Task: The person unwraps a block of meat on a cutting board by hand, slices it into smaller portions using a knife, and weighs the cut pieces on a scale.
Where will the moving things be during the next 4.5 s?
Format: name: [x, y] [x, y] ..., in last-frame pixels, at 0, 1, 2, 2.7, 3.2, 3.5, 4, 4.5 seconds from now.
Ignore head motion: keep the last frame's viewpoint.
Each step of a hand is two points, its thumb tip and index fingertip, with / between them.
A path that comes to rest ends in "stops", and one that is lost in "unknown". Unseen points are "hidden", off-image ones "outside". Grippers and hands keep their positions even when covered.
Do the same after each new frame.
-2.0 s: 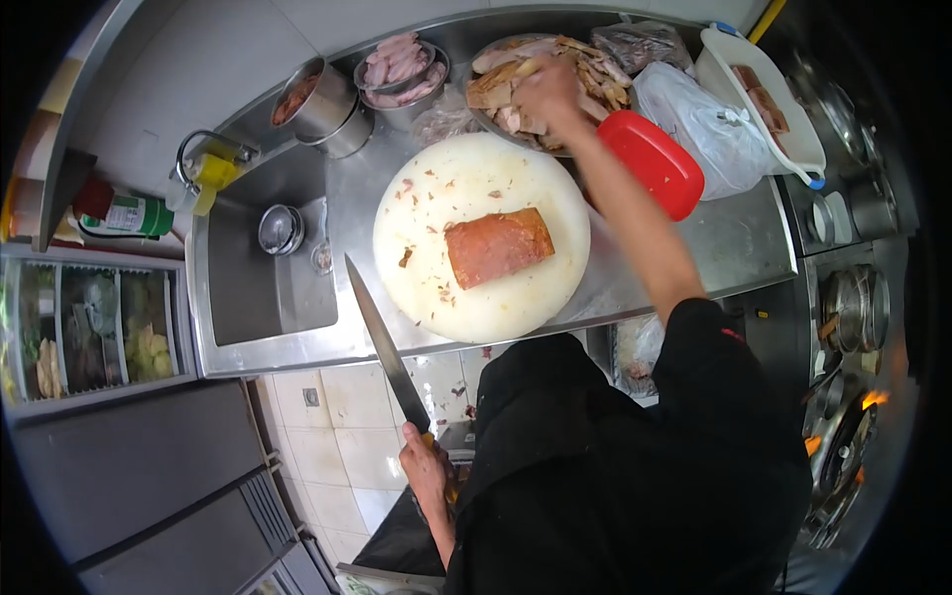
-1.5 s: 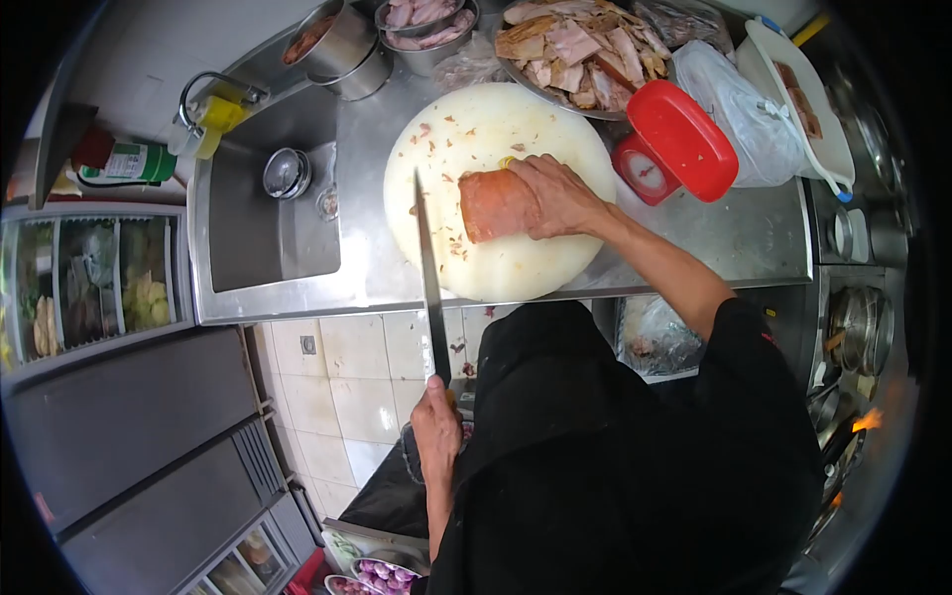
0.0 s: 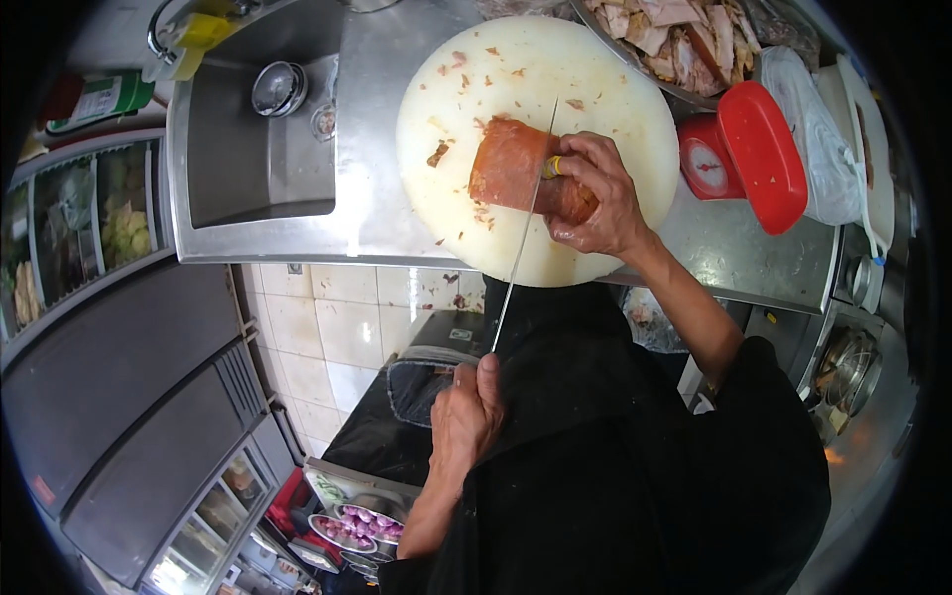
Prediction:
long knife with yellow handle: [519, 253] [525, 236] [529, 223] [397, 269] [406, 277] [409, 266] [359, 321] [369, 327]
cured meat block with pink side: [510, 167] [507, 198] [500, 200] [490, 206] [752, 104] [759, 129] [765, 151] [765, 151]
left hand: [490, 356]/[478, 384] [512, 291]/[496, 324] [508, 286]/[493, 320] [394, 362]/[425, 400] [398, 361]/[427, 397] [394, 352]/[413, 390] [365, 392]/[395, 418] [366, 392]/[394, 412]
right hand: [560, 213]/[559, 170] [475, 86]/[477, 35] [549, 237]/[555, 149] [516, 207]/[455, 183] [743, 143]/[758, 92] [746, 142]/[775, 109] [451, 136]/[453, 100] [541, 241]/[534, 236]

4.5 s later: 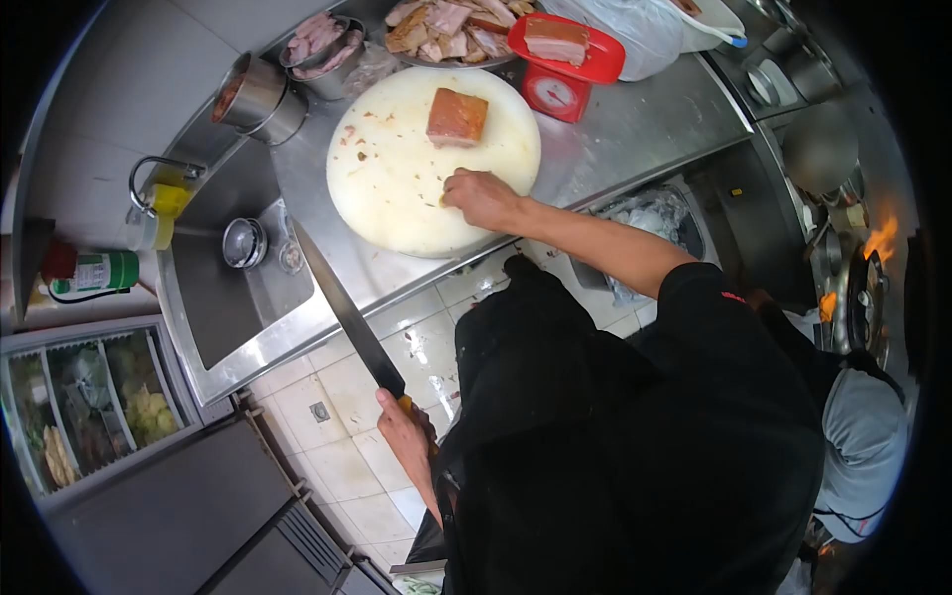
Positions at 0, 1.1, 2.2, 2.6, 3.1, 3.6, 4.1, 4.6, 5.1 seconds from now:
long knife with yellow handle: [354, 327] [367, 309] [400, 222] [408, 210] [402, 195] [400, 192] [389, 177] [400, 181] [401, 183]
cured meat block with pink side: [555, 40] [550, 40] [410, 171] [412, 169] [411, 170] [413, 172] stops
left hand: [372, 390]/[414, 416] [392, 386]/[433, 411] [428, 290]/[462, 325] [436, 277]/[457, 317] [428, 255]/[450, 292] [426, 240]/[449, 278] [413, 233]/[438, 270] [424, 238]/[446, 272] [425, 234]/[448, 269]
right hand: [462, 210]/[455, 209] [552, 53]/[534, 15] [399, 170]/[390, 146] [399, 171]/[392, 145] [399, 171]/[391, 145] [402, 168]/[394, 143] stops

